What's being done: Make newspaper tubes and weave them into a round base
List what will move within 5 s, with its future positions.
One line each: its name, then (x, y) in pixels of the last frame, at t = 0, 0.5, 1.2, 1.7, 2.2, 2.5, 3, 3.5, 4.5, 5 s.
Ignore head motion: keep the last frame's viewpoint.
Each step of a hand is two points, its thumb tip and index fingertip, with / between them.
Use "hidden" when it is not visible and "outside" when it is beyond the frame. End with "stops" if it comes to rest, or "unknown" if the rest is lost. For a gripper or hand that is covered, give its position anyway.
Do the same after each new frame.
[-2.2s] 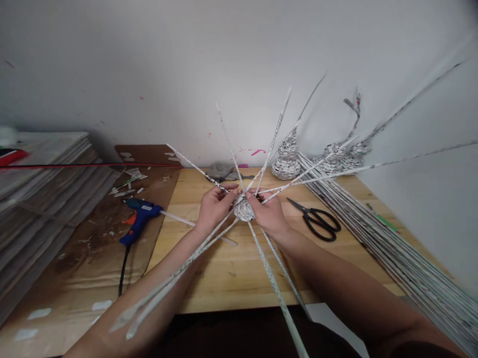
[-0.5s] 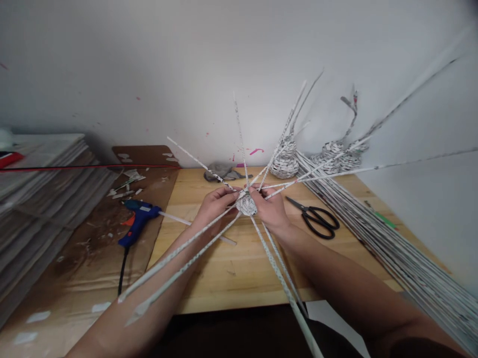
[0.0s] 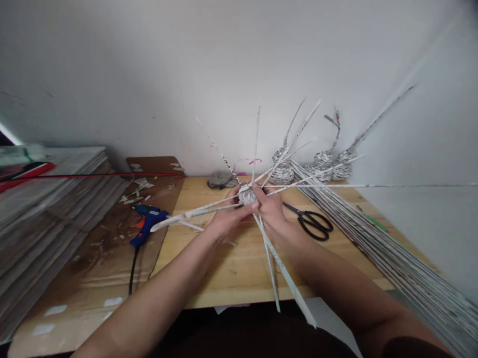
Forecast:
woven newspaper base with spokes: (248, 196) (204, 201) (75, 239) (45, 252) (70, 252) (119, 244) (118, 246) (67, 270) (43, 287) (51, 286)
blue hot glue gun: (149, 220) (149, 220) (151, 219) (159, 219) (191, 202) (214, 186) (213, 193) (190, 197) (178, 209) (181, 211)
left hand: (258, 202)/(248, 184) (204, 187)/(203, 185) (72, 223)/(86, 209) (34, 235)/(59, 217) (75, 236)/(92, 220) (124, 228)/(137, 216) (127, 232)/(141, 226) (72, 254)/(93, 241) (54, 266)/(62, 256) (62, 264)/(69, 255)
right hand: (253, 184)/(250, 185) (204, 189)/(207, 188) (129, 248)/(130, 245) (139, 229)/(153, 227) (174, 221)/(181, 219) (196, 202)/(200, 208) (188, 210)/(197, 217) (156, 219)/(175, 221) (136, 241)/(154, 237) (137, 243)/(152, 236)

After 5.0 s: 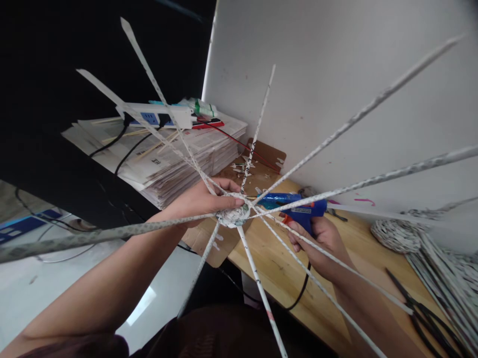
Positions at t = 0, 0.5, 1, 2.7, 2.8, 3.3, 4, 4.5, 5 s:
woven newspaper base with spokes: (234, 212) (232, 212) (231, 212) (221, 207) (219, 206) (208, 203) (243, 205) (303, 230) (348, 245)
blue hot glue gun: (298, 210) (296, 212) (298, 216) hidden (279, 197) (256, 191) (245, 195) stops
left hand: (247, 203)/(244, 198) (245, 204)/(242, 198) (243, 203)/(241, 197) (231, 198)/(229, 187) (230, 198)/(227, 188) (220, 196)/(216, 189) (257, 197)/(251, 188) (322, 226)/(311, 212) (369, 247)/(354, 230)
right hand: (288, 220)/(285, 219) (280, 225)/(279, 216) (282, 226)/(276, 211) unknown

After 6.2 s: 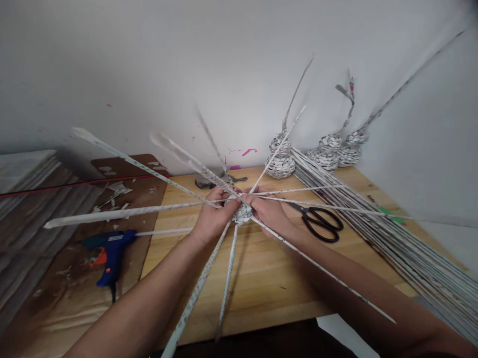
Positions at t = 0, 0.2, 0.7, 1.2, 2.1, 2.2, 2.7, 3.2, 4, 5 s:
woven newspaper base with spokes: (243, 211) (243, 211) (240, 210) (239, 212) (240, 209) (237, 204) (225, 195) (233, 201) (243, 203) (238, 208)
left hand: (252, 198)/(241, 193) (246, 196)/(239, 196) (242, 195)/(237, 194) (243, 197)/(236, 195) (239, 193)/(235, 192) (238, 191)/(234, 190) (221, 184)/(219, 185) (234, 191)/(228, 191) (237, 207)/(242, 198) (240, 200)/(236, 197)
right hand: (242, 196)/(244, 196) (242, 196)/(243, 197) (241, 194)/(244, 195) (240, 195)/(246, 200) (243, 195)/(243, 191) (245, 193)/(243, 189) (237, 200)/(232, 191) (233, 198)/(234, 194) (241, 198)/(240, 200) (236, 200)/(243, 203)

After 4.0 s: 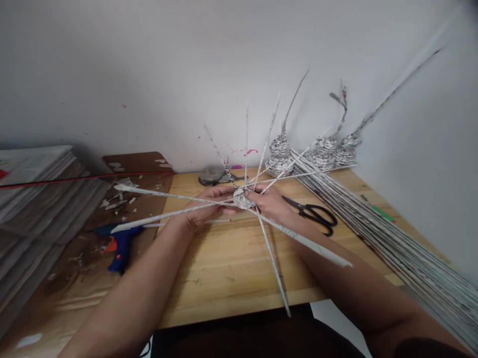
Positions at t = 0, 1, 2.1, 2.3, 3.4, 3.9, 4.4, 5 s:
left hand: (239, 201)/(244, 194) (242, 195)/(237, 193) (239, 190)/(234, 190) (241, 191)/(236, 192) (245, 192)/(239, 191) stops
right hand: (243, 194)/(241, 196) (238, 195)/(244, 199) (235, 197)/(238, 198) (238, 197)/(240, 199) (244, 188)/(246, 190) (246, 186)/(247, 190) stops

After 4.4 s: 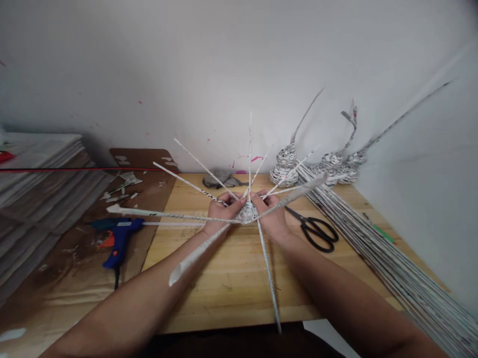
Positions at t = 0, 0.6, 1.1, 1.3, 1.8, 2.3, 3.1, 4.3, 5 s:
woven newspaper base with spokes: (248, 211) (248, 210) (247, 211) (248, 212) (245, 212) (242, 209) (239, 204) (239, 212) (239, 210)
left hand: (248, 199)/(243, 197) (249, 198)/(244, 195) (250, 200)/(247, 196) (250, 202)/(248, 197) (250, 198)/(246, 202) (245, 195)/(240, 198) (239, 190)/(236, 191) (246, 200)/(242, 200) (246, 195)/(242, 196)
right hand: (250, 194)/(254, 200) (252, 193)/(255, 197) (249, 196)/(253, 193) (251, 195)/(253, 195) (248, 198)/(251, 195) (246, 196)/(252, 200) (253, 192)/(255, 192) (241, 202)/(241, 198) (245, 199)/(251, 194)

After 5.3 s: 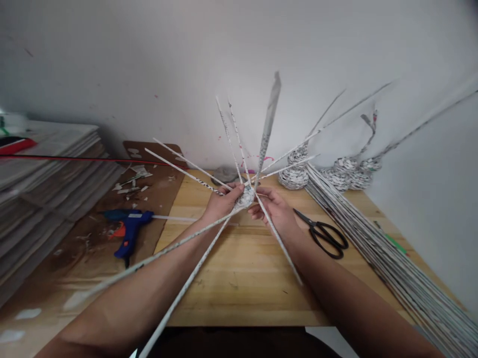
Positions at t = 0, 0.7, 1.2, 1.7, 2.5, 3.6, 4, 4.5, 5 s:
woven newspaper base with spokes: (246, 197) (250, 201) (255, 211) (265, 204) (262, 209) (260, 210) (263, 206) (257, 215) (256, 214)
left hand: (248, 185)/(244, 186) (250, 191)/(244, 192) (259, 199)/(254, 200) (256, 205)/(260, 193) (263, 208)/(255, 201) (262, 203)/(252, 196) (258, 209)/(257, 193) (258, 205)/(254, 200) (259, 203)/(254, 201)
right hand: (259, 196)/(257, 192) (243, 213)/(246, 195) (255, 197)/(253, 201) (263, 191)/(263, 197) (260, 196)/(261, 201) (258, 198)/(257, 203) (260, 196)/(261, 200) (252, 205)/(253, 209) (255, 204)/(261, 192)

